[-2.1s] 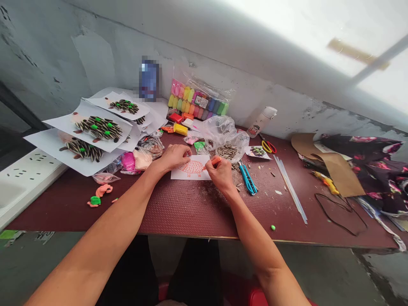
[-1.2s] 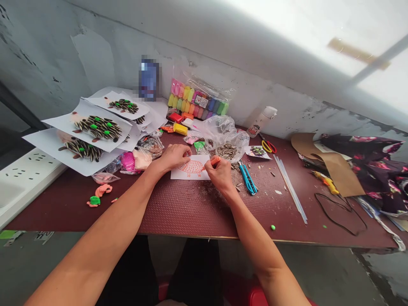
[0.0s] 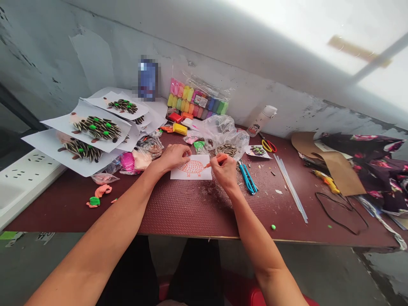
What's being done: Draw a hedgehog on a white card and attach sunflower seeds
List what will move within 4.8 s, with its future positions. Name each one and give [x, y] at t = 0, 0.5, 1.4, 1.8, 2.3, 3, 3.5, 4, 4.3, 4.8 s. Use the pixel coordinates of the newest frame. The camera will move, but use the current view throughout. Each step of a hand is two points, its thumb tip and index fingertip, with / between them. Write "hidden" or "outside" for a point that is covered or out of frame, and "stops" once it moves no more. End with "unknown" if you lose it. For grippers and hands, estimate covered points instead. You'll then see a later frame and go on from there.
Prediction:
right hand: [213, 160]/[213, 168] [214, 155]/[211, 148] [216, 160]/[216, 144] [216, 154]/[215, 147] [212, 157]/[210, 163] [212, 161]/[213, 167] [210, 163]/[210, 169] [208, 163]/[210, 170] [209, 164]/[211, 170] [211, 163]/[213, 169]

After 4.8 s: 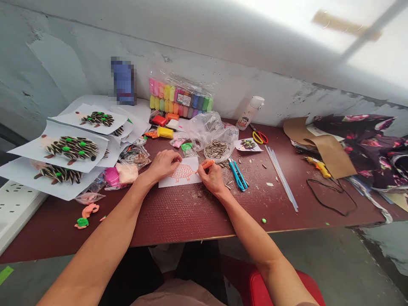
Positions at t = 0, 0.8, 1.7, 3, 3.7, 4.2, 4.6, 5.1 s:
orange marker pen: [207, 165] [206, 165] [212, 162] [210, 164] [210, 165] [202, 173] [202, 171] [209, 169]
left hand: [177, 162]/[181, 162] [176, 162]/[181, 162] [176, 162]/[179, 163] [169, 156]/[172, 157] [170, 156]/[173, 157] [170, 155]/[173, 156] [169, 155]/[172, 157] [169, 158]/[171, 161]
right hand: [199, 165]/[202, 171] [198, 164]/[201, 171] [204, 159]/[205, 168] [206, 166]/[208, 172] [206, 164]/[210, 174] [207, 162]/[212, 174] [200, 168]/[205, 175] [207, 167]/[208, 170]

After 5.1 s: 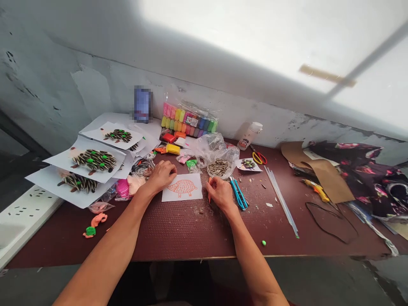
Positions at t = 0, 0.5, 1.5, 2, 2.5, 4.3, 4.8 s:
peach clay in clear wrapper: [136, 183] [136, 183] [136, 183] [136, 183] [136, 183] [136, 183] [141, 174]
green clay in clear wrapper: [191, 164] [191, 164] [200, 162] [203, 161] stops
left hand: [174, 173]/[175, 175] [174, 172]/[176, 173] [174, 171]/[179, 171] [173, 171]/[178, 171] [171, 167]/[175, 168] [177, 159]/[182, 157] [177, 158]/[182, 156]
right hand: [208, 184]/[209, 187] [201, 179]/[201, 183] [202, 165]/[205, 165] [211, 165]/[210, 167] [202, 169]/[199, 169] unknown

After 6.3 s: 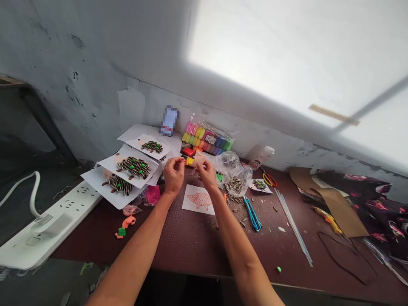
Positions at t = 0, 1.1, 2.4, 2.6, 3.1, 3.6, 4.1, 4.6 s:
peach clay in clear wrapper: [200, 159] [203, 181] [198, 185] [198, 185] [198, 186] [198, 187] [175, 188] [167, 184]
left hand: [184, 161]/[185, 159] [204, 179]/[202, 178] [206, 183]/[199, 184] [206, 183]/[199, 185] [207, 184]/[198, 185] [206, 183]/[198, 188] [176, 177]/[179, 178] [187, 184]/[189, 185]
right hand: [195, 161]/[193, 162] [207, 178]/[207, 183] [201, 184]/[198, 183] [200, 185]/[198, 183] [201, 184]/[198, 183] [200, 185]/[198, 186] [210, 182]/[205, 182] [206, 185]/[204, 188]

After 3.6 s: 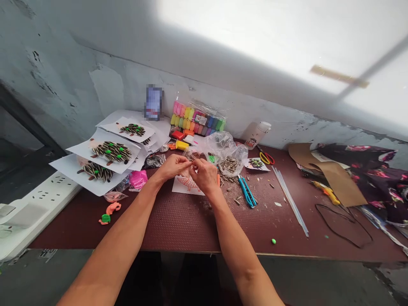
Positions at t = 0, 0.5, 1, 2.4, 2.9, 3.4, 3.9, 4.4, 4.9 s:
white card with orange hedgehog drawing: [189, 184] [189, 184] [191, 183] [193, 180] [192, 174] stops
peach clay in clear wrapper: [185, 167] [163, 171] [153, 167] stops
left hand: [196, 163]/[189, 169] [167, 161]/[170, 162] [179, 168]/[182, 168] [178, 174]/[181, 175] [178, 171]/[182, 171] [179, 175]/[182, 174] [181, 173]/[187, 173] stops
right hand: [191, 167]/[190, 168] [202, 163]/[196, 164] [198, 167]/[196, 170] [200, 174]/[197, 174] [200, 176]/[197, 175] [195, 179]/[192, 180] [192, 180]/[191, 183] [192, 184]/[193, 189] [193, 187]/[193, 193]

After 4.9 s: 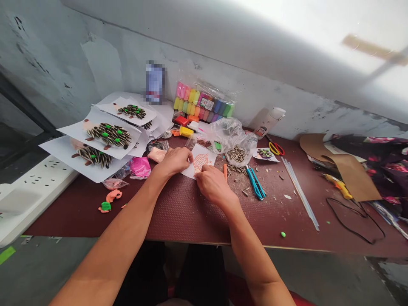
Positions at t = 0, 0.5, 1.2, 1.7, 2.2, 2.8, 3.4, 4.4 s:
left hand: [185, 163]/[191, 162] [185, 162]/[192, 162] [185, 162]/[191, 162] [185, 162]/[191, 162] [185, 162]/[192, 162] [188, 172]/[191, 164] stops

